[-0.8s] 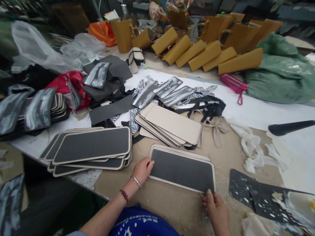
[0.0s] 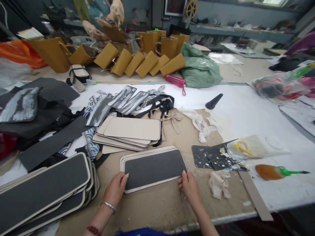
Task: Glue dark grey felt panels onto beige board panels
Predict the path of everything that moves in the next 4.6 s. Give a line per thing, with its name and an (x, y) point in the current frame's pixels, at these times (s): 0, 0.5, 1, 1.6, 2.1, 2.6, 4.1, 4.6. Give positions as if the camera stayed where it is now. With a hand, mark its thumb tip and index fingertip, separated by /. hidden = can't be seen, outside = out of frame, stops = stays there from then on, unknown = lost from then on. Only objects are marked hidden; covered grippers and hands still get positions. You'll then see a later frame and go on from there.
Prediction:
left hand: (127, 175)/(125, 182) (127, 174)/(126, 181) (127, 176)/(126, 181) (126, 178)/(125, 183) (127, 178)/(124, 185) (127, 178)/(124, 185) (143, 172)/(138, 160) (143, 172)/(140, 157)

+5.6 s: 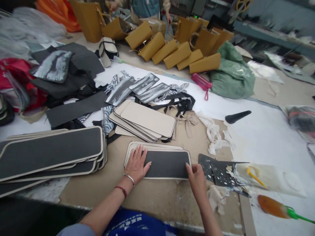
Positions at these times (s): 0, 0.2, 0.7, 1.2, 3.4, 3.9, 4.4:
dark grey felt panel: (161, 164) (161, 164) (172, 176) (157, 169) (149, 176) (125, 172) (116, 176)
beige board panel: (161, 164) (161, 164) (173, 175) (157, 169) (150, 176) (124, 173) (115, 177)
left hand: (149, 162)/(147, 148) (149, 162)/(147, 149) (126, 155)/(127, 146) (122, 167)/(125, 166) (126, 178)/(132, 178) (83, 161)/(84, 169) (55, 170)/(71, 165)
right hand: (188, 164)/(189, 168) (187, 166)/(187, 171) (202, 182)/(201, 181) (183, 168)/(184, 172) unknown

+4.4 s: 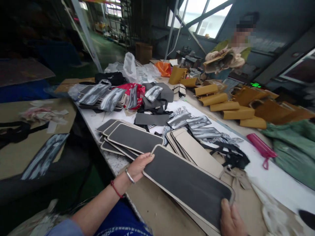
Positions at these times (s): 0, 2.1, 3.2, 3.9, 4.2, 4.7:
dark grey felt panel: (187, 186) (181, 199) (179, 199) (177, 199) (181, 195) (179, 195)
beige board panel: (187, 186) (181, 199) (179, 199) (177, 199) (181, 195) (179, 195)
left hand: (155, 156)/(155, 157) (163, 175)/(161, 178) (163, 179)/(161, 183) (157, 177)/(156, 180) (161, 179)/(159, 184) (161, 180)/(157, 184)

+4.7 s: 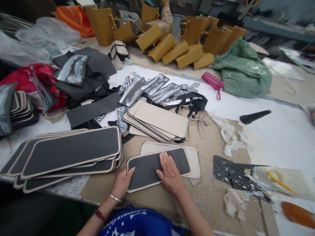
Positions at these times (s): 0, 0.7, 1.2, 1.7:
dark grey felt panel: (158, 168) (158, 168) (158, 167) (129, 165)
beige board panel: (158, 168) (158, 168) (158, 167) (129, 165)
left hand: (135, 168)/(136, 172) (136, 169)/(137, 171) (135, 170)/(137, 172) (78, 174)/(87, 173)
right hand: (159, 170)/(161, 155) (180, 155)/(183, 144) (186, 159)/(188, 158) (159, 153)/(163, 157)

